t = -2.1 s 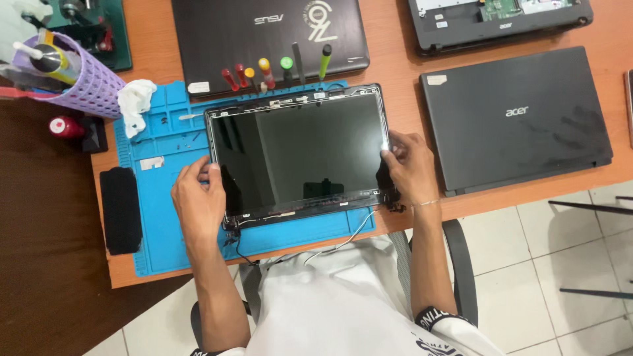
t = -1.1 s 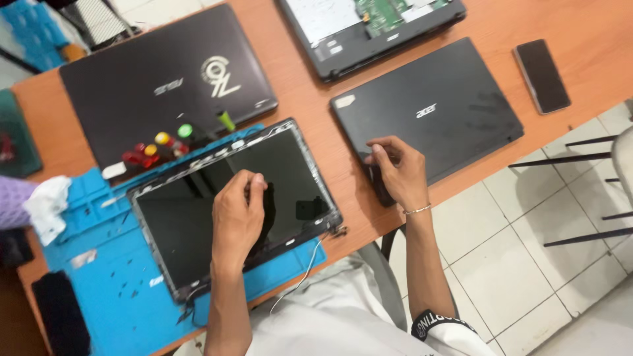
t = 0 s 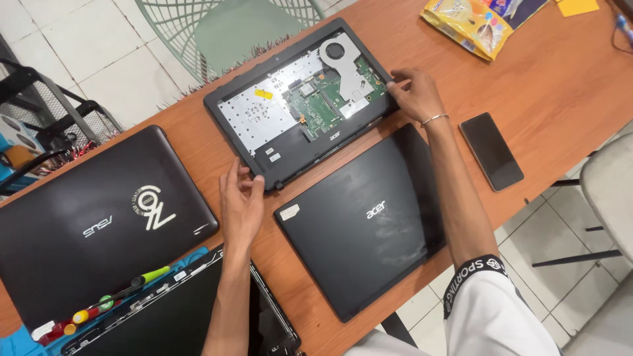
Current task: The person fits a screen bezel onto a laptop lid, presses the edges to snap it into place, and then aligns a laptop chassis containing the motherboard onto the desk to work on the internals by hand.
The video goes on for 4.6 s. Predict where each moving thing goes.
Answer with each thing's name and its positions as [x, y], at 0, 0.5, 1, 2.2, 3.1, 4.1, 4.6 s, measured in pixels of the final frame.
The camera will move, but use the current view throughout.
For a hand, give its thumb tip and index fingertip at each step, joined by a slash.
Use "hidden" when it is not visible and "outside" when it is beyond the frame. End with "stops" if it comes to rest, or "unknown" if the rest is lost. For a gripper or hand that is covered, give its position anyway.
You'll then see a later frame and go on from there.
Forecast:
black Acer screen bezel: [302, 102] [301, 108] [267, 179] outside outside outside outside
left hand: [259, 176]/[236, 158] [247, 184]/[231, 166] [198, 286]/[175, 266] outside outside outside outside
right hand: [389, 84]/[393, 71] [392, 88]/[395, 77] [381, 168]/[382, 154] outside outside outside [240, 351]/[247, 329]

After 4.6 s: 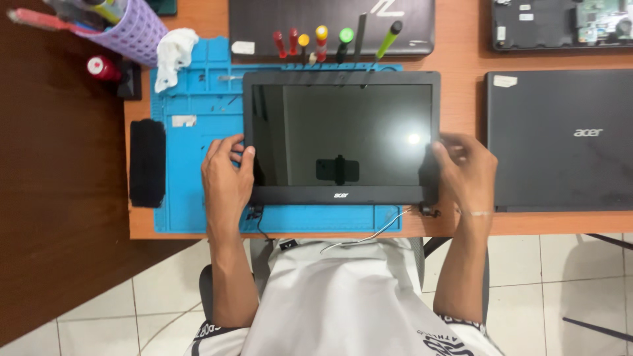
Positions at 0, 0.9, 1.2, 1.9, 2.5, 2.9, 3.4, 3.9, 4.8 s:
laptop lid with LCD screen: [341, 136] [350, 140] [349, 143] [348, 152] [344, 152] [345, 153] [349, 151] stops
black Acer screen bezel: [341, 135] [350, 140] [350, 143] [349, 153] [345, 152] [345, 153] [350, 151] stops
left hand: [249, 148]/[241, 135] [235, 101]/[243, 114] [237, 70]/[239, 66] [340, 80]/[334, 78] [396, 90]/[382, 94] [407, 94]/[390, 95] [446, 98]/[426, 90] [465, 94]/[437, 93] [475, 106]/[445, 96]
right hand: [435, 145]/[446, 135] [455, 76]/[443, 78] [470, 80]/[459, 79] [473, 96]/[465, 95] [481, 91]/[461, 107] [476, 93]/[460, 108] [462, 100]/[459, 102] [485, 99]/[465, 112] [480, 98]/[464, 105]

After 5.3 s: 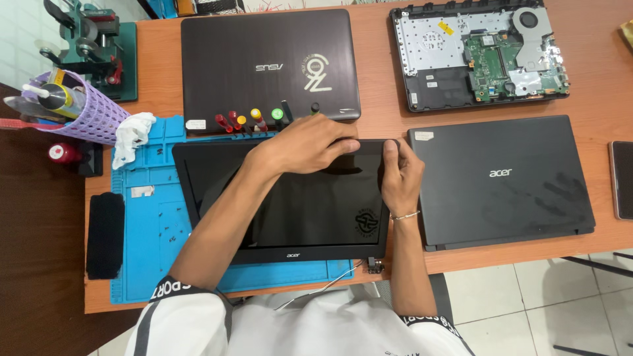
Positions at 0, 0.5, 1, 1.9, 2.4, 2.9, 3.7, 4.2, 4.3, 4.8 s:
laptop lid with LCD screen: [289, 201] [288, 201] [284, 201] [281, 203] [277, 201] [266, 201] [262, 202] [264, 197] [266, 195] [260, 195]
black Acer screen bezel: [289, 201] [288, 201] [284, 201] [281, 203] [277, 201] [266, 201] [262, 202] [264, 197] [266, 195] [260, 195]
left hand: [354, 145]/[340, 148] [318, 146]/[304, 153] [290, 150]/[274, 154] [266, 165]/[265, 152] [258, 153]/[254, 152] [228, 156]/[227, 157] [177, 169]/[175, 163] [155, 165]/[168, 158] [157, 167]/[173, 159] [150, 171]/[163, 155]
right hand: [390, 140]/[384, 158] [393, 141]/[388, 160] [393, 140]/[388, 159] [296, 159]/[307, 146] [286, 153]/[293, 141] [280, 152]/[285, 140] [227, 167]/[241, 154] [231, 163]/[240, 146] [234, 162]/[243, 145] [182, 165]/[194, 151]

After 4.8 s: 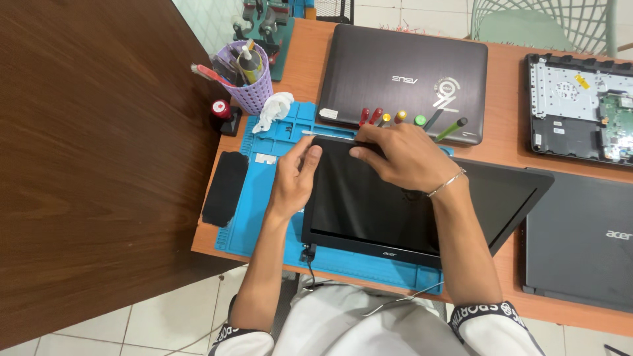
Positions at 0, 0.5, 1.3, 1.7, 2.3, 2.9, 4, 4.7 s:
laptop lid with LCD screen: [408, 203] [405, 199] [402, 195] [401, 196] [404, 194] [394, 202] [386, 208] [404, 200]
black Acer screen bezel: [408, 203] [405, 199] [402, 195] [401, 196] [404, 194] [394, 202] [386, 208] [404, 200]
left hand: [318, 149]/[324, 139] [316, 166]/[317, 171] [308, 194]/[305, 197] [303, 217]/[301, 217] [307, 231]/[303, 232] [307, 252]/[301, 265] [303, 248]/[304, 259] [300, 238]/[308, 222]
right hand: [354, 153]/[364, 144] [353, 149]/[366, 141] [349, 147]/[357, 137] [346, 148]/[355, 141] [353, 143]/[358, 133] [342, 148]/[349, 144] [338, 279]/[326, 239] [363, 248]/[341, 221]

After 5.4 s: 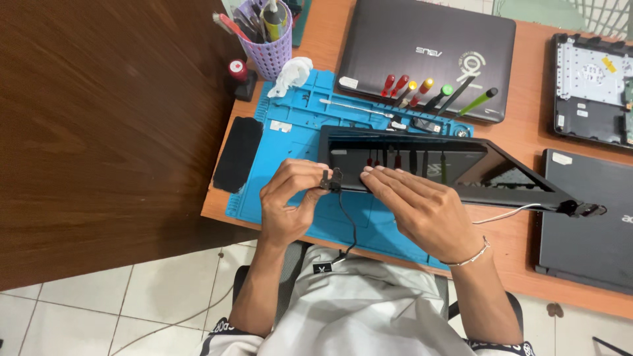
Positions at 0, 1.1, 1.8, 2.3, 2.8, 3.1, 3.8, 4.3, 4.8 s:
left hand: [333, 185]/[325, 180] [342, 191]/[335, 177] [334, 194]/[330, 183] [333, 198]/[327, 181] stops
right hand: [400, 202]/[368, 173] [399, 198]/[366, 170] [344, 200]/[345, 188] [346, 189]/[347, 182] [349, 181]/[348, 175] [348, 182]/[346, 177] [346, 186]/[346, 180] [353, 187]/[349, 186] [360, 185]/[354, 186]

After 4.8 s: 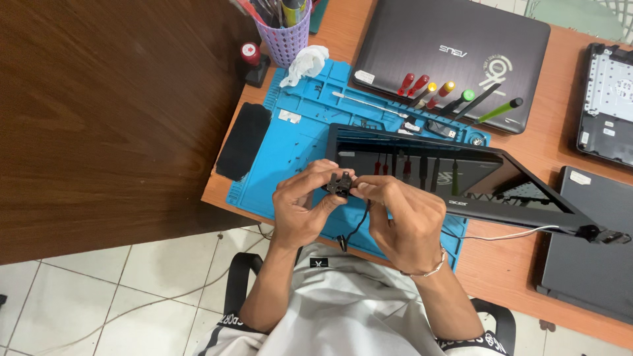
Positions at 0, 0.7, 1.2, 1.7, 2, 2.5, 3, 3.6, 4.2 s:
laptop lid with LCD screen: [451, 177] [456, 179] [457, 179] [456, 178] [458, 177] [459, 176] [465, 176] [468, 175] [454, 174]
black Acer screen bezel: [451, 177] [456, 179] [457, 179] [456, 178] [458, 177] [459, 176] [465, 176] [468, 175] [454, 174]
left hand: [349, 200]/[345, 176] [351, 202]/[345, 188] [352, 193]/[348, 184] [334, 187]/[330, 173] [338, 178]/[333, 173] [344, 180]/[334, 160] [362, 179]/[354, 166] [360, 175]/[354, 163] [384, 189]/[392, 172]
right hand: [376, 189]/[369, 190] [372, 209]/[367, 206] [362, 197]/[365, 189] [375, 190]/[368, 183] [370, 187]/[367, 181] [388, 183]/[391, 174] [387, 183]/[391, 173] [410, 186]/[412, 174] [426, 190]/[424, 180]

